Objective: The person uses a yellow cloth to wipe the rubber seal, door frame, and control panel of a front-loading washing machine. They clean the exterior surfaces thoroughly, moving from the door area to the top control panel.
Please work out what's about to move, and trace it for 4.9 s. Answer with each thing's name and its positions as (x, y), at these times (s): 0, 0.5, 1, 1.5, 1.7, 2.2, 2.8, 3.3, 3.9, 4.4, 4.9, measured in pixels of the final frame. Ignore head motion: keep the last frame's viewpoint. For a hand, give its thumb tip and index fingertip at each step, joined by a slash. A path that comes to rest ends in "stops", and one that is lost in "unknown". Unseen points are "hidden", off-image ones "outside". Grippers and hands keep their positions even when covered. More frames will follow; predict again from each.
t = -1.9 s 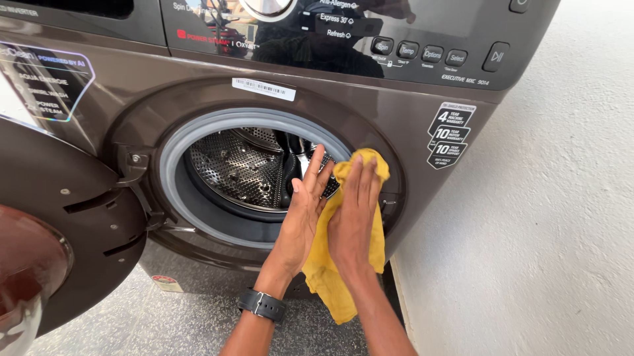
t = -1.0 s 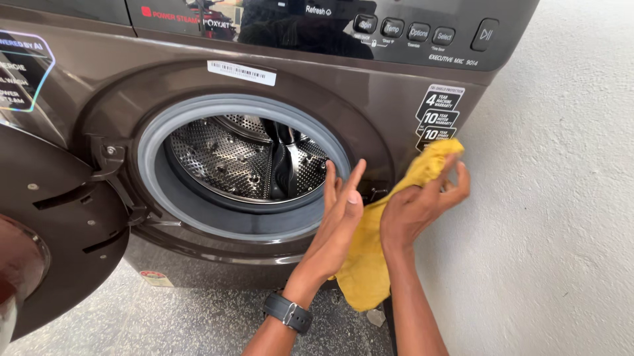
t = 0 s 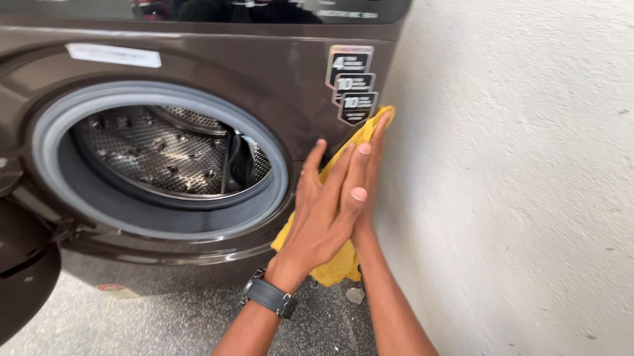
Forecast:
yellow cloth: (332, 208) (348, 215) (341, 232) (325, 210) (334, 203) (310, 207) (321, 199) (323, 198) (322, 200) (320, 201) (321, 214)
left hand: (366, 192)/(354, 145) (361, 174)/(351, 131) (350, 167)/(371, 118) (345, 167)/(379, 110) (348, 143)/(390, 100) (357, 143)/(389, 95) (354, 137)/(389, 95) (350, 135)/(388, 94) (356, 131)/(391, 87) (355, 134)/(390, 88) (356, 136)/(389, 90)
right hand: (361, 152)/(387, 120) (384, 133)/(382, 126) (381, 120)/(374, 102) (371, 138)/(376, 124) (385, 130)/(363, 126) (361, 124)/(372, 106) (359, 140)/(371, 111) (366, 125)/(373, 107) (373, 126)/(381, 98) (377, 121)/(384, 96) (370, 128)/(369, 108)

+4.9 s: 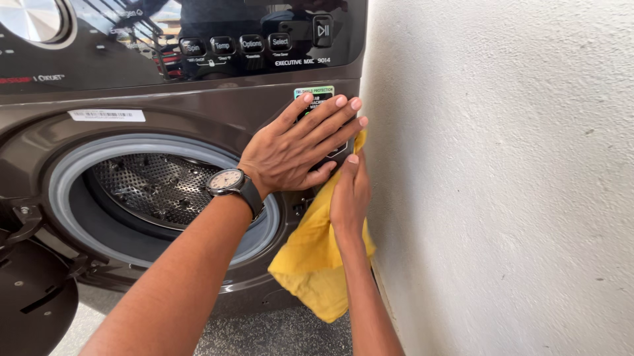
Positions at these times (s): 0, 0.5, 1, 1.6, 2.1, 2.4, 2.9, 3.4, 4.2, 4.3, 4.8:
yellow cloth: (317, 237) (318, 235) (312, 233) (322, 245) (322, 252) (324, 250) (324, 263) (320, 255) (321, 257) (322, 252) (323, 261)
left hand: (342, 161)/(364, 117) (337, 157)/(362, 115) (341, 162)/(362, 117) (336, 183)/(351, 146) (333, 197)/(344, 158) (331, 203)/(340, 161) (331, 198)/(345, 161) stops
right hand: (353, 152)/(356, 134) (351, 142)/(354, 134) (347, 150)/(353, 124) (357, 161)/(362, 132) (351, 159)/(353, 141) (346, 158)/(362, 138) (347, 167)/(353, 161) (347, 168)/(355, 153) (351, 165)/(344, 158) (356, 167)/(365, 143) (337, 179)/(371, 157)

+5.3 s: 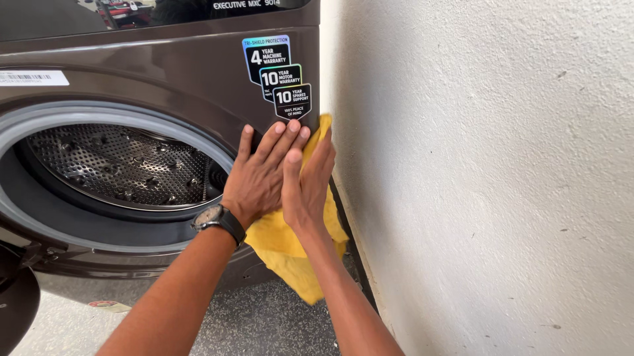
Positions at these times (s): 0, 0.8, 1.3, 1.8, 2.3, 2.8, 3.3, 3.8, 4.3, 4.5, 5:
yellow cloth: (283, 237) (285, 237) (285, 242) (284, 240) (281, 243) (288, 244) (293, 243) (296, 251) (299, 246) (297, 244) (297, 249)
left hand: (299, 173)/(302, 133) (291, 198)/(298, 156) (298, 198)/(299, 154) (299, 198)/(298, 150) (301, 200)/(301, 150) (301, 190)/(303, 150) (294, 190)/(300, 151) (296, 191)/(300, 154) (296, 201)/(300, 163) stops
right hand: (295, 157)/(327, 128) (309, 153)/(317, 131) (307, 149)/(309, 141) (303, 148)/(320, 132) (311, 152)/(313, 152) (300, 159)/(317, 147) (329, 167)/(318, 165) (318, 171)/(319, 170) (320, 163)/(315, 163) (319, 154)/(320, 154) (301, 176)/(317, 170)

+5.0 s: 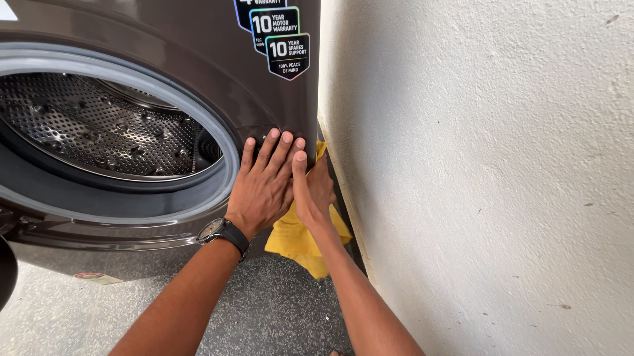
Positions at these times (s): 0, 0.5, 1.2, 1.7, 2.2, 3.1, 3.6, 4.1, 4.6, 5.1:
yellow cloth: (295, 231) (292, 238) (293, 231) (286, 242) (292, 227) (290, 249) (292, 243) (308, 255) (306, 220) (305, 247)
left hand: (297, 180)/(300, 141) (296, 181)/(300, 141) (294, 180)/(300, 140) (291, 186)/(300, 141) (278, 208)/(293, 167) (286, 215)/(294, 169) (286, 217)/(296, 169) (295, 223)/(299, 171) (280, 208)/(283, 168) (292, 195)/(288, 171)
right hand: (299, 153)/(318, 147) (322, 154)/(324, 148) (312, 162)/(326, 133) (304, 199)/(315, 174) (312, 177)/(325, 157) (302, 168)/(327, 152) (324, 160)/(322, 156) (330, 190)/(316, 186) (321, 168)/(322, 161) (330, 172)/(324, 176)

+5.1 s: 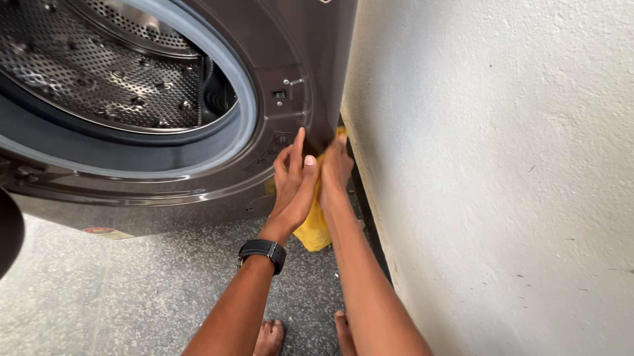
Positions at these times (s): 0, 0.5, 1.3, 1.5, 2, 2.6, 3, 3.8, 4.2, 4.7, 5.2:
yellow cloth: (315, 213) (314, 215) (315, 219) (313, 229) (321, 213) (323, 226) (321, 227) (328, 146) (313, 204) (332, 153) (307, 184)
left hand: (309, 156)/(302, 132) (296, 155)/(300, 133) (295, 157)/(300, 136) (318, 167)/(300, 136) (319, 175)/(303, 139) (322, 177)/(305, 143) (319, 181)/(304, 148) (302, 165)/(289, 131) (302, 177)/(293, 144) (283, 140)/(270, 99) (280, 144)/(260, 102)
right hand: (344, 136)/(336, 141) (338, 162)/(332, 166) (333, 178)/(326, 177) (328, 169)/(321, 168) (344, 152)/(339, 155) (315, 189)/(326, 170) (322, 179)/(326, 173) (329, 102)/(354, 87) (335, 157)/(335, 154) (294, 126)/(309, 97) (271, 173)/(288, 145)

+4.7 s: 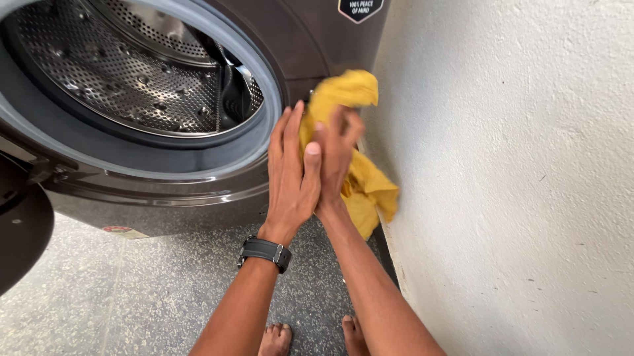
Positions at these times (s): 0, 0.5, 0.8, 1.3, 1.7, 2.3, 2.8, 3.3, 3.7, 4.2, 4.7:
yellow cloth: (352, 158) (323, 188) (301, 171) (313, 155) (298, 159) (301, 142) (282, 152) (277, 144) (268, 147) (256, 145) (242, 149)
left hand: (312, 144)/(297, 106) (309, 148)/(288, 109) (302, 141)/(278, 98) (284, 133)/(262, 91) (281, 121)/(263, 81) (266, 115)/(248, 72) (226, 109)/(220, 70) (208, 106)/(210, 64) (193, 97)/(184, 42) (174, 96)/(166, 35) (146, 104)/(146, 48)
right hand: (318, 131)/(331, 105) (288, 176)/(306, 149) (282, 137)/(309, 110) (275, 127)/(280, 91) (276, 128)/(292, 84) (268, 99)/(280, 55) (264, 110)/(273, 65) (270, 94)/(261, 44) (254, 92)/(256, 36) (243, 82)/(225, 21) (243, 86)/(212, 22)

